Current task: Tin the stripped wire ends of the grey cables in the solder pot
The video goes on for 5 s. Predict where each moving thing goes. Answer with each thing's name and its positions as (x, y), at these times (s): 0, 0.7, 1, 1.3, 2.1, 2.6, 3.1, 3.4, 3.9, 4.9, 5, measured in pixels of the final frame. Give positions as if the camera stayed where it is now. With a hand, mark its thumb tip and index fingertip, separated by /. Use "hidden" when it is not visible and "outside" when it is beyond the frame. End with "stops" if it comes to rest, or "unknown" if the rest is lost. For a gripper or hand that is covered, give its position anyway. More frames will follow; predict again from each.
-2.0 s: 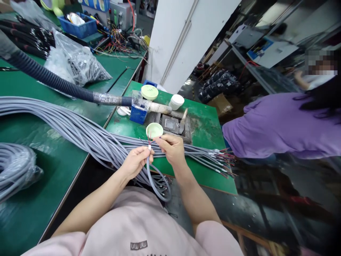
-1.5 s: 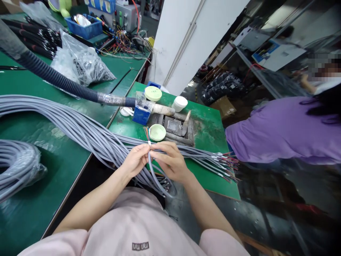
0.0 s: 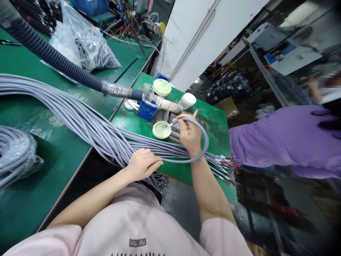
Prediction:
grey cable with stripped wire ends: (207, 143) (208, 135) (204, 133) (226, 148) (203, 192) (203, 193) (201, 193) (195, 196) stops
left hand: (161, 163)/(163, 162) (161, 162)/(162, 162) (162, 163)/(163, 163) (162, 162)/(164, 161) (179, 154)/(176, 161) (179, 158)/(175, 166) (176, 160)/(174, 169) (175, 160)/(174, 171) (177, 161)/(178, 168) (190, 168)/(188, 176) (190, 169)/(190, 177)
right hand: (181, 120)/(176, 119) (197, 116)/(192, 116) (193, 115)/(190, 115) (205, 126)/(200, 122) (187, 172)/(186, 166) (187, 176)/(187, 170) (187, 177)/(186, 176) (187, 178)/(184, 178) (192, 185)/(184, 179) (193, 194)/(190, 189) (194, 194)/(191, 190)

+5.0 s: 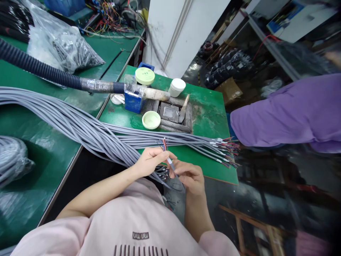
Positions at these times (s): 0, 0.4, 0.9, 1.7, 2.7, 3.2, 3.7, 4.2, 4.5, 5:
grey cable with stripped wire ends: (178, 178) (178, 180) (184, 184) (186, 152) (195, 159) (204, 184) (167, 200) hidden hidden hidden
grey cable with stripped wire ends: hidden hidden hidden hidden hidden hidden hidden (175, 156) (186, 154) (210, 172)
left hand: (171, 152)/(175, 161) (170, 155)/(175, 167) (168, 151)/(174, 153) (156, 147)/(159, 140) (157, 148)/(158, 142) (158, 149)/(159, 145) (162, 154)/(160, 148) (167, 156)/(166, 157) (168, 149)/(170, 146) (170, 151)/(171, 147)
right hand: (179, 177)/(175, 173) (178, 179)/(174, 168) (171, 152)/(167, 151) (180, 115)/(181, 116) (188, 126)/(185, 128) (218, 155)/(214, 153) (186, 184)/(182, 184) (183, 161)/(178, 153) (202, 157)/(191, 151) (225, 151)/(210, 150)

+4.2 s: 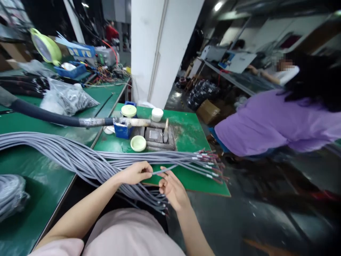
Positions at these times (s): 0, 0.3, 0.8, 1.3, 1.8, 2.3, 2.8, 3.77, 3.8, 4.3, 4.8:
grey cable with stripped wire ends: (159, 172) (167, 168) (185, 180) (179, 202) (157, 199) (150, 192) (164, 177) (173, 166) (173, 165) (173, 164) (166, 168)
left hand: (151, 173)/(152, 174) (152, 166)/(155, 163) (154, 168)/(156, 164) (155, 164)/(156, 162) (145, 161)/(146, 165) (137, 158)/(139, 150) (125, 160)/(128, 155) (128, 161)/(131, 158) stops
right hand: (165, 175)/(161, 169) (180, 169)/(171, 165) (192, 160)/(183, 161) (170, 177)/(163, 185) (154, 180)/(147, 164) (148, 158)/(142, 151) (139, 142)/(135, 142) (157, 133)/(155, 133) (157, 134)/(155, 133) (157, 135)/(155, 134) (140, 140)/(135, 141)

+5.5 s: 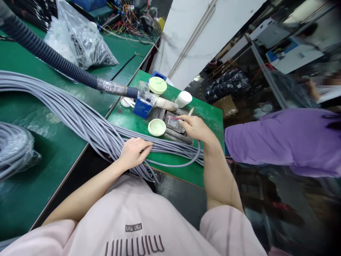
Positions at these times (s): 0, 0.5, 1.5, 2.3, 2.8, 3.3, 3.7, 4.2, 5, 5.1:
grey cable with stripped wire ends: (194, 160) (188, 157) (174, 180) (179, 182) (179, 187) (175, 194) (173, 199) (167, 196) (163, 188) (162, 186)
left hand: (151, 147)/(153, 145) (151, 147)/(153, 145) (161, 152)/(162, 150) (171, 160)/(169, 161) (175, 164)/(172, 161) (177, 166)/(176, 166) (171, 168)/(170, 165) (170, 166)/(169, 165) (162, 158)/(163, 158) (162, 158)/(163, 158)
right hand: (180, 122)/(174, 119) (180, 123)/(176, 121) (164, 161)/(166, 140) (169, 157)/(168, 147) (169, 146)/(170, 151) (184, 155)/(174, 153) (187, 154)/(179, 153) (196, 141)/(192, 146) (170, 147)/(169, 147) (171, 146)/(170, 147)

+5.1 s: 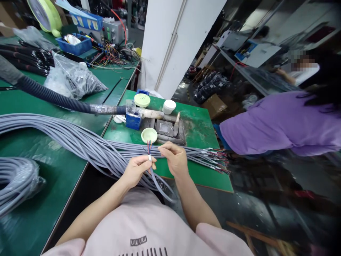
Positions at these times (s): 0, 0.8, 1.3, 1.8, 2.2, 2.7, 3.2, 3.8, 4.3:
grey cable with stripped wire ends: (158, 187) (167, 178) (180, 152) (173, 153) (177, 150) (181, 141) (180, 141) (179, 184) (186, 175)
left hand: (153, 161)/(155, 162) (151, 149)/(150, 153) (141, 156)/(143, 155) (141, 157)/(143, 156) (141, 157)/(143, 156) (142, 158)/(144, 156) (142, 158)/(144, 157) (163, 150)/(166, 155) (173, 159)/(172, 167)
right hand: (159, 149)/(158, 150) (156, 165)/(149, 161) (161, 132)/(156, 130) (150, 131)/(148, 130) (157, 128)/(155, 126) (174, 120)/(172, 120) (172, 120)/(171, 121) (170, 167)/(161, 161) (177, 170)/(178, 179)

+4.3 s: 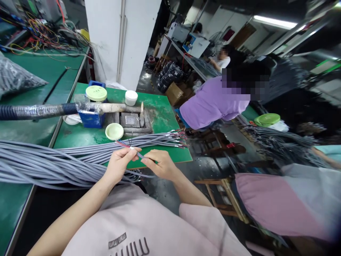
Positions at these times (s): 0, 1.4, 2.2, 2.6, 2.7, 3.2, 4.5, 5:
grey cable with stripped wire ends: (151, 161) (157, 181) (156, 180) (156, 181) (156, 181) (154, 185) hidden hidden
left hand: (137, 150)/(138, 157) (145, 145)/(141, 150) (145, 146)/(143, 149) (149, 151)/(147, 151) (149, 155)/(147, 154) (139, 148)/(139, 146) (148, 153)/(145, 152) (149, 149)/(145, 153)
right hand: (141, 160)/(145, 167) (149, 154)/(148, 164) (151, 152)/(148, 161) (149, 155)/(148, 165) (149, 159)/(147, 169) (167, 178)/(173, 189) (149, 161)/(145, 165) (148, 161)/(143, 167)

